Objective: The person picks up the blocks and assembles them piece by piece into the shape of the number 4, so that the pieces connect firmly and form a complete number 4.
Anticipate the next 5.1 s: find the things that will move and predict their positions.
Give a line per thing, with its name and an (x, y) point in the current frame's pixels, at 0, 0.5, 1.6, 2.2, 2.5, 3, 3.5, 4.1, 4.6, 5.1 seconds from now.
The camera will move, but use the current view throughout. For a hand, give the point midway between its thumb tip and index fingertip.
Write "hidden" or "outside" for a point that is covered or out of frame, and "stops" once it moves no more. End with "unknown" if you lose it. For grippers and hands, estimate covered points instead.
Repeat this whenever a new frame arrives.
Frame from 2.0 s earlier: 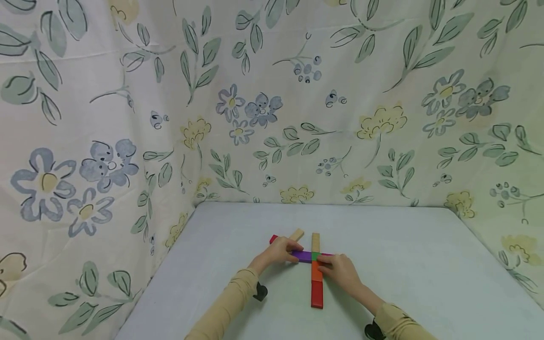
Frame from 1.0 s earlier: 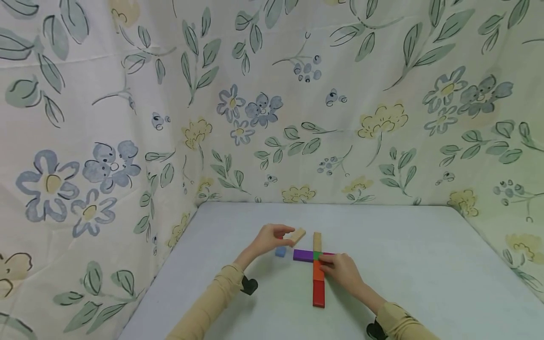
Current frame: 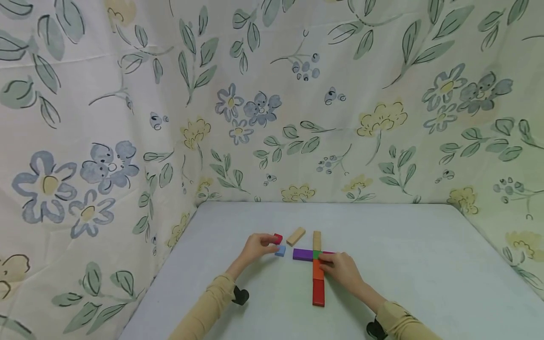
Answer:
light blue cube: (280, 250) (280, 250) (280, 250) (280, 244) (281, 239) (285, 230) (287, 240) (286, 248) stops
left hand: (278, 245) (279, 250) (281, 252) (281, 246) (283, 240) (286, 232) (288, 242) (288, 250) stops

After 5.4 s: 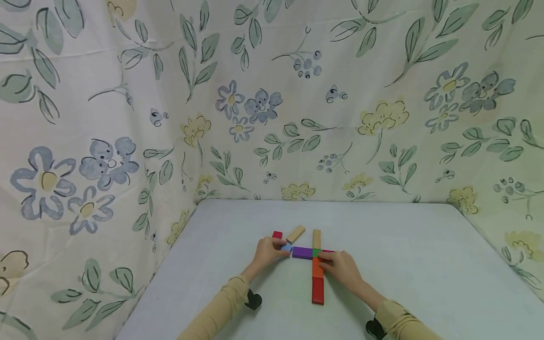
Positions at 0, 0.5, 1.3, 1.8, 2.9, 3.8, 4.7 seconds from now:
left hand: (288, 250) (289, 250) (289, 250) (290, 250) (290, 234) (289, 217) (297, 234)

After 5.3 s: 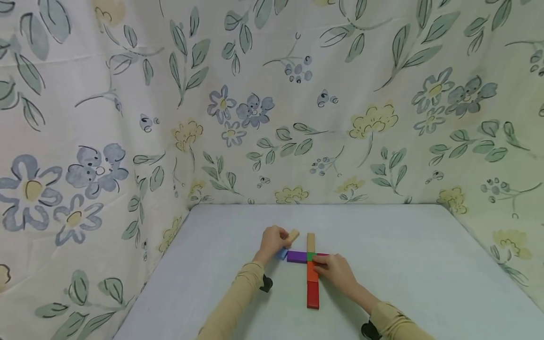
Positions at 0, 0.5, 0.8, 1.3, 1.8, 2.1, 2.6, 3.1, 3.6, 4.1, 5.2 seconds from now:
long natural wood block: (292, 237) (292, 237) (291, 235) (287, 226) (287, 217) (289, 220) (294, 225) (293, 233) (293, 237) stops
left hand: (289, 241) (289, 240) (288, 238) (284, 228) (284, 221) (287, 223) (291, 230) (291, 237) (290, 240) stops

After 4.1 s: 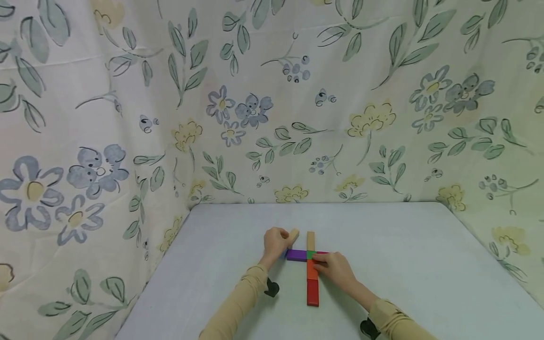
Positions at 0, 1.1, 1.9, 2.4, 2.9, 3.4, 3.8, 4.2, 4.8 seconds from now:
left hand: (289, 240) (290, 243) (289, 238) (285, 221) (278, 213) (272, 214) (271, 224) (269, 232) (269, 238)

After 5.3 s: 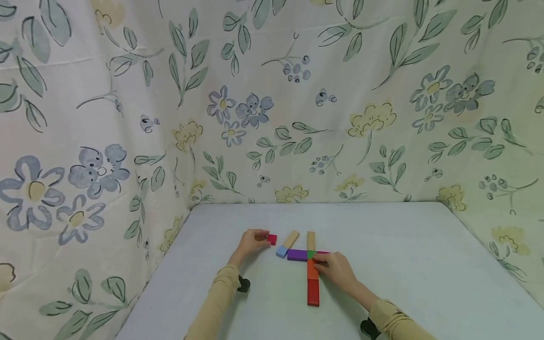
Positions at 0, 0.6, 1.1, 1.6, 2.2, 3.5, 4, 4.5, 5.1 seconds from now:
small red cube: (271, 240) (271, 240) (271, 240) (272, 240) (272, 236) (287, 215) (294, 213) (297, 216) (296, 224)
left hand: (269, 240) (270, 240) (270, 240) (270, 241) (270, 236) (285, 215) (292, 213) (295, 216) (295, 224)

